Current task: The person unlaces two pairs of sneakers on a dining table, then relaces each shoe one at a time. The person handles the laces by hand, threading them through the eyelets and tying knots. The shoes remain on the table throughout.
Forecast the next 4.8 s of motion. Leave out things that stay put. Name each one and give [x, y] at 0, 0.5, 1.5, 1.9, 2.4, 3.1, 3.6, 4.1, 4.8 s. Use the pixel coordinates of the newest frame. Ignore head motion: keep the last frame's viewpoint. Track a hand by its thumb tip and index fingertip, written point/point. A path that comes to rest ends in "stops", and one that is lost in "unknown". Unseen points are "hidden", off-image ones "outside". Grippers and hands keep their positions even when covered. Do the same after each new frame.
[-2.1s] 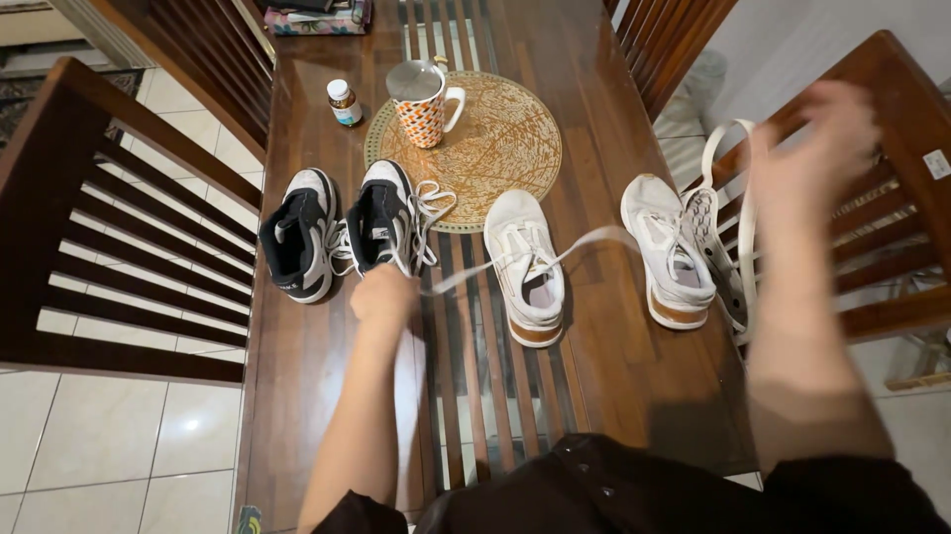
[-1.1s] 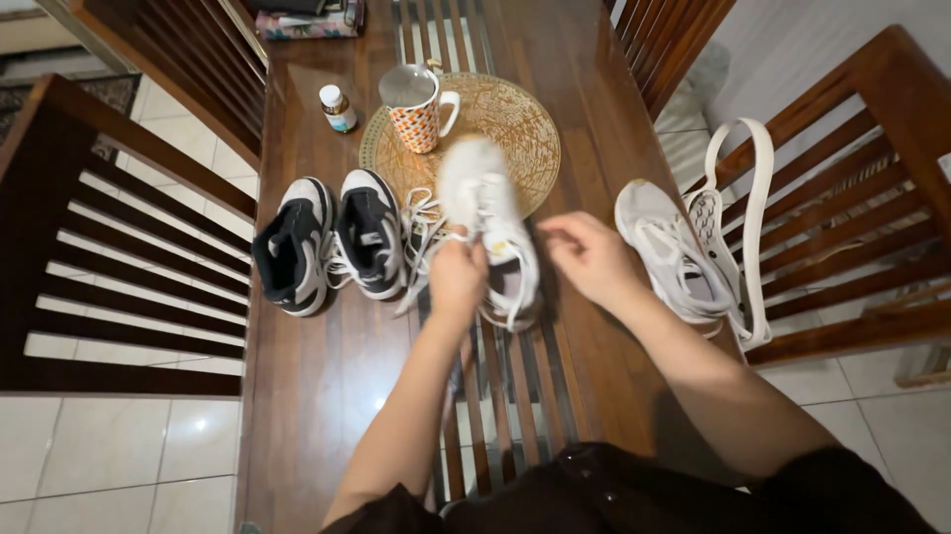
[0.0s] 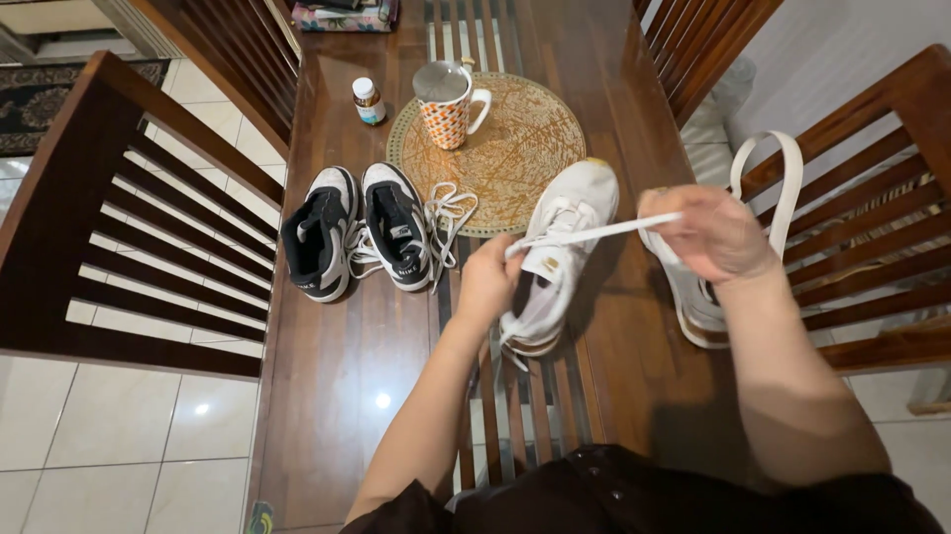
white sneaker with tan heel: [559, 252] [587, 267] [550, 256] [544, 280] [543, 286] [532, 278] [554, 278] [538, 229] [546, 247]
white shoelace: [565, 236] [577, 244] [561, 237] [568, 266] [567, 272] [558, 252] [545, 260] [550, 221] [602, 275]
left hand: [524, 249]/[519, 245] [562, 250]/[555, 253] [540, 261]/[524, 242] [567, 277]/[562, 268] [554, 268]/[550, 266] [569, 265]/[567, 208] [470, 275]/[493, 264] [530, 275]/[518, 223] [527, 259]/[518, 225]
right hand: [678, 225]/[666, 234] [585, 242]/[582, 231] [586, 257]/[583, 247] [582, 277]/[574, 269] [586, 274]/[580, 268] [582, 250]/[575, 244] [597, 267]/[589, 268] [591, 250]/[582, 248] [700, 339]/[703, 344]

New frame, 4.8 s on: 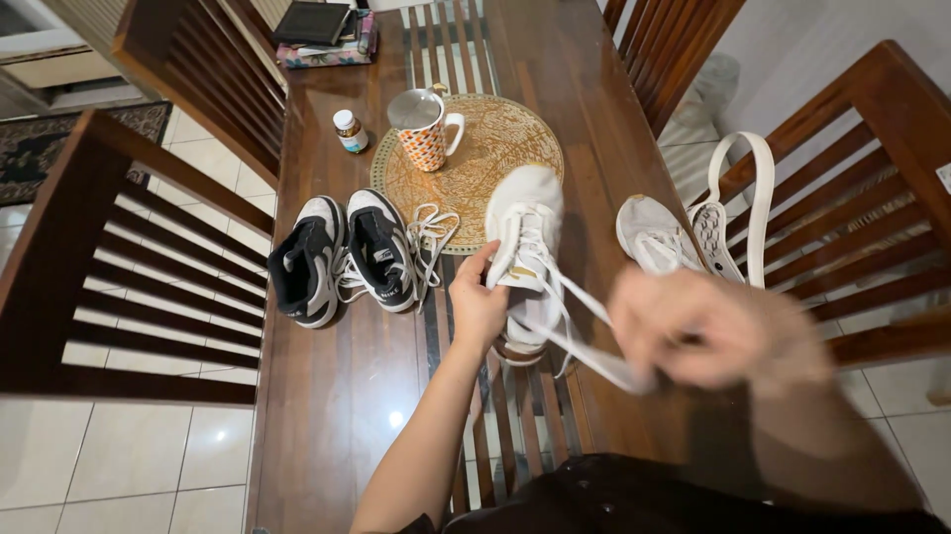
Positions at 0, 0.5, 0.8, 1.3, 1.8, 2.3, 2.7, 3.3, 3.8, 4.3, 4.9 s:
white sneaker with tan heel: [525, 260] [538, 246] [526, 248] [544, 250] [555, 249] [532, 243] [544, 251] [532, 273] [559, 297] [564, 295] [549, 243]
white shoelace: [562, 289] [547, 234] [552, 240] [584, 239] [568, 231] [561, 252] [551, 224] [549, 298] [572, 255] [602, 245] [560, 218]
left hand: [507, 273]/[497, 240] [518, 270]/[510, 238] [495, 266]/[492, 236] [516, 262]/[515, 234] [531, 267]/[528, 232] [508, 261]/[502, 223] [523, 276]/[522, 238] [513, 285]/[507, 255] [528, 291]/[546, 258] [529, 291]/[549, 262] [528, 284]/[529, 235]
right hand: [656, 347]/[661, 352] [559, 266]/[559, 257] [627, 256]/[634, 253] [686, 204]/[675, 234] [572, 259]/[576, 250] [586, 269]/[582, 266] [552, 246]/[554, 243] [582, 302]/[576, 298] [589, 223]/[588, 224] [743, 149]/[740, 147] [576, 252]/[581, 216]

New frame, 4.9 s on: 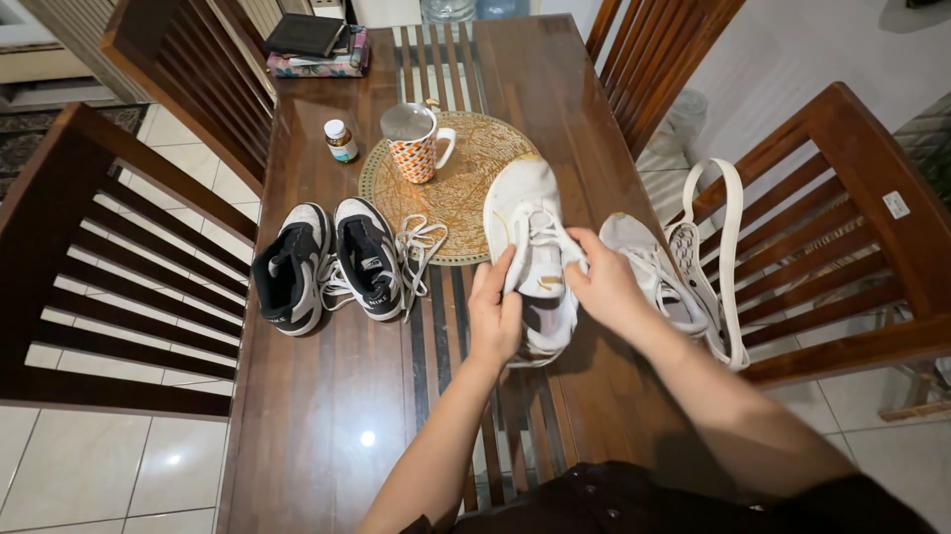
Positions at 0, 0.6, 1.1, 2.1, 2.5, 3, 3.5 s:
white sneaker with tan heel: [533, 255] [533, 251] [555, 247] [572, 274] [555, 261] [572, 276] [554, 275]
white shoelace: [544, 231] [550, 257] [575, 249] [610, 211] [586, 306] [568, 266] [556, 250]
left hand: [513, 293]/[514, 247] [558, 295]/[468, 245] [565, 300]/[493, 236] [563, 312]/[524, 247] [555, 285]/[504, 245] [534, 265]/[532, 244] [513, 265]/[514, 252]
right hand: [558, 263]/[564, 230] [578, 302]/[593, 243] [587, 265]/[591, 257] [644, 137]/[637, 141] [617, 315]/[598, 306] [582, 262]/[588, 254] [581, 249]/[579, 225]

